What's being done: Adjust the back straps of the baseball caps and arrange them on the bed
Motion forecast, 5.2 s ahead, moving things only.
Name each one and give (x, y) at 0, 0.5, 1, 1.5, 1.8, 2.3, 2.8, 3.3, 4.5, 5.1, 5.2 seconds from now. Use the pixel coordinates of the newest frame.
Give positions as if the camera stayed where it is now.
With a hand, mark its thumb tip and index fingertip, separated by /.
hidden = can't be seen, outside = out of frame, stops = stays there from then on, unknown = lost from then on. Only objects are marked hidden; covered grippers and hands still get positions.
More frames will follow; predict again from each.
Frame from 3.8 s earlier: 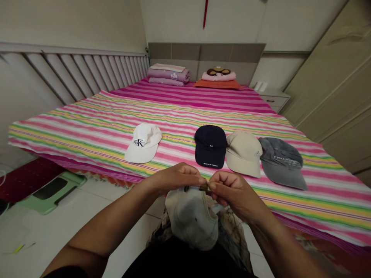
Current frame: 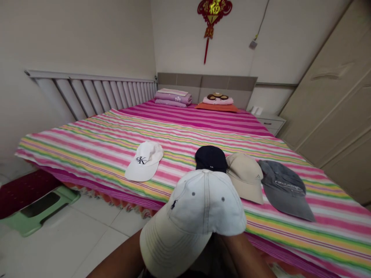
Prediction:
pale blue-white Polo cap: hidden hidden (177, 195) (179, 147) (181, 157) (180, 161) stops
white CK cap: (145, 161) (145, 161) (145, 161) (145, 161) (145, 161) (145, 161) (145, 161) (145, 161) (202, 228) (220, 247) (221, 251)

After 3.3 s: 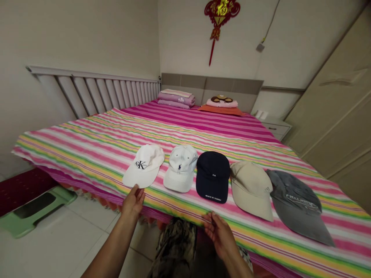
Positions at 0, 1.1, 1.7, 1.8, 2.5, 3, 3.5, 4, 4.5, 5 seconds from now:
white CK cap: (145, 165) (208, 256) outside outside outside outside outside outside outside outside
right hand: (209, 209)/(210, 214) (238, 263)/(219, 231) outside/(254, 248) outside/(260, 259) outside outside (263, 271)/(252, 275) (225, 262)/(220, 268) (229, 246)/(233, 260) (230, 246)/(230, 259)

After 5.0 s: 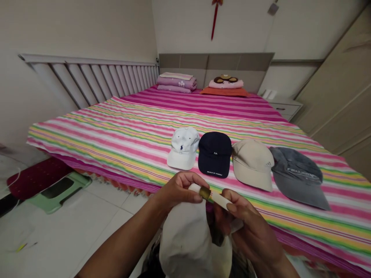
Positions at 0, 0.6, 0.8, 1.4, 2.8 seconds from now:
white CK cap: (192, 239) (193, 249) (193, 251) (194, 255) (199, 257)
left hand: (203, 202)/(206, 188) (205, 207)/(208, 191) (204, 208)/(207, 192) (205, 212)/(214, 198) (204, 202)/(212, 199)
right hand: (226, 201)/(227, 212) (224, 208)/(227, 217) (217, 210)/(213, 220) (218, 214)/(217, 227) (215, 206)/(223, 219)

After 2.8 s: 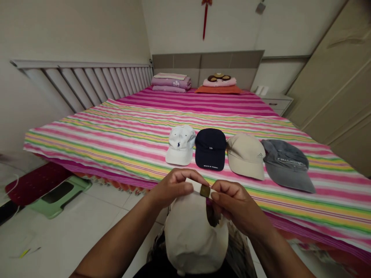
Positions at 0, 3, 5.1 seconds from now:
white CK cap: (195, 232) hidden (174, 172)

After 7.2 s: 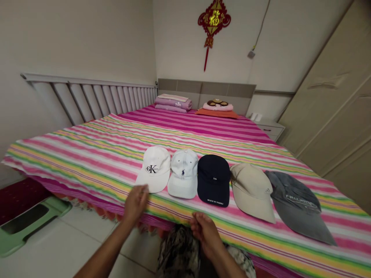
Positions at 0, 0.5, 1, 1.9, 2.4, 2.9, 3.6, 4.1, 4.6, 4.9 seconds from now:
white CK cap: (154, 168) (154, 168) (154, 168) (154, 168) (154, 168) (157, 170) (208, 200) (222, 235) (219, 249) (177, 235)
left hand: (149, 194)/(150, 190) (187, 254)/(182, 263) (174, 198)/(173, 185) (187, 215)/(189, 201) (151, 161)/(137, 158) (154, 160)/(154, 162) (173, 195)/(182, 179) (204, 212)/(216, 197) (213, 205)/(206, 206) (172, 185)/(172, 181)
right hand: (193, 212)/(194, 215) (202, 267)/(204, 275) (266, 223)/(283, 207) (235, 219)/(234, 222) (221, 244)/(222, 254) unknown

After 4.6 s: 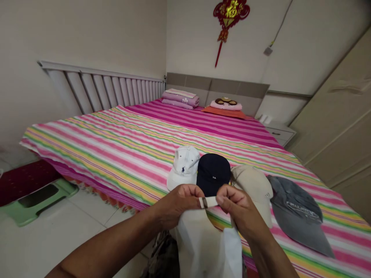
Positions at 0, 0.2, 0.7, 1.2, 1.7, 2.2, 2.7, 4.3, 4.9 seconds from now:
pale blue-white Polo cap: (184, 166) (184, 166) (184, 165) (200, 171) (203, 206) (213, 237) (210, 258) (163, 162) (161, 155)
white CK cap: (209, 243) (169, 224) (153, 157) (159, 160) (165, 164) stops
left hand: (208, 202)/(201, 202) (170, 178)/(170, 175) (145, 124)/(148, 128) unknown
right hand: (216, 195)/(221, 203) (207, 181)/(204, 186) (190, 179)/(193, 182) (218, 198)/(215, 183) (221, 205)/(216, 200) (238, 215)/(228, 199) (226, 219)/(220, 205) (213, 190)/(212, 195) (221, 193)/(225, 196)

